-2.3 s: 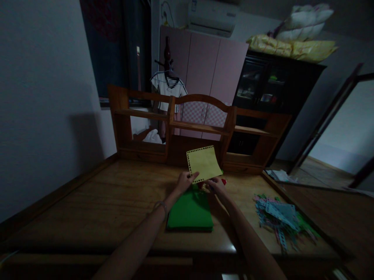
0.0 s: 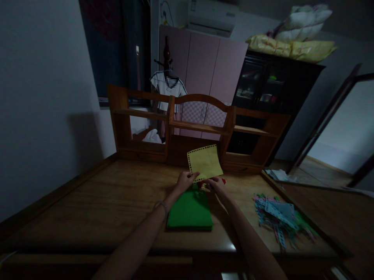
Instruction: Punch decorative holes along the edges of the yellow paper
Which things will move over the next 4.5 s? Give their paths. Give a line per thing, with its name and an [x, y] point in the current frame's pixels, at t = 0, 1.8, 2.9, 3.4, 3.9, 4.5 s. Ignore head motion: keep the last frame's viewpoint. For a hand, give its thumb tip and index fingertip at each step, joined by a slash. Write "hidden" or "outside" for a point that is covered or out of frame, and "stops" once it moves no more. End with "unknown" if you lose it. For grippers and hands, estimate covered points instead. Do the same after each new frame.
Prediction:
yellow paper sheet: [205, 163] [206, 163] [201, 161] [203, 162] [175, 154] [174, 156]
purple craft punch: [210, 186] [211, 185] [211, 183] [215, 181] [216, 179] [218, 178]
left hand: [199, 174]/[198, 176] [198, 173]/[197, 177] [201, 178]/[199, 174] [197, 173]/[195, 182] [180, 163]/[181, 172] [181, 163]/[180, 172]
right hand: [206, 180]/[206, 184] [208, 176]/[208, 183] [210, 174]/[209, 183] [218, 171]/[212, 181] unknown

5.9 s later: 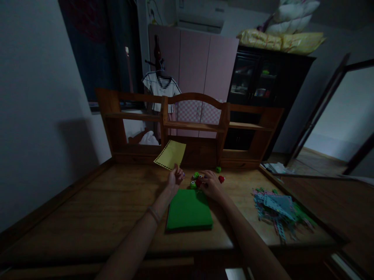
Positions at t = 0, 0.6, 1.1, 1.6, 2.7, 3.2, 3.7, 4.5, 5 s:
yellow paper sheet: [171, 156] [174, 155] [176, 154] [175, 155] [175, 155] [175, 155] [185, 154] [193, 157] [194, 156]
left hand: [177, 164]/[178, 173] [178, 165]/[179, 172] [179, 164]/[179, 172] [179, 164]/[179, 170] [178, 163]/[179, 171] [178, 164]/[179, 170] [186, 167]/[187, 175] [193, 171]/[193, 173] [191, 170]/[192, 173]
right hand: [204, 184]/[197, 179] [199, 183]/[196, 182] [206, 175]/[205, 176] [205, 177]/[203, 176] [210, 171]/[210, 166] [214, 170]/[209, 169] [217, 170]/[215, 168] [217, 170]/[215, 167] [213, 171]/[214, 168]

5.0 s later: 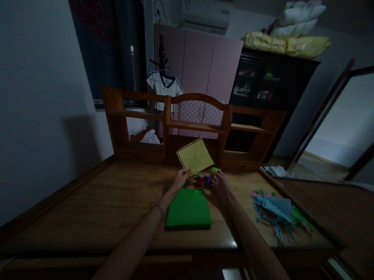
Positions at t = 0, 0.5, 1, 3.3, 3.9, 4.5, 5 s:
yellow paper sheet: [195, 156] [196, 157] [202, 160] stops
green craft punch: [214, 170] [214, 178] stops
right hand: [214, 172]/[214, 169] [210, 173]/[208, 171] [211, 172]/[210, 175] stops

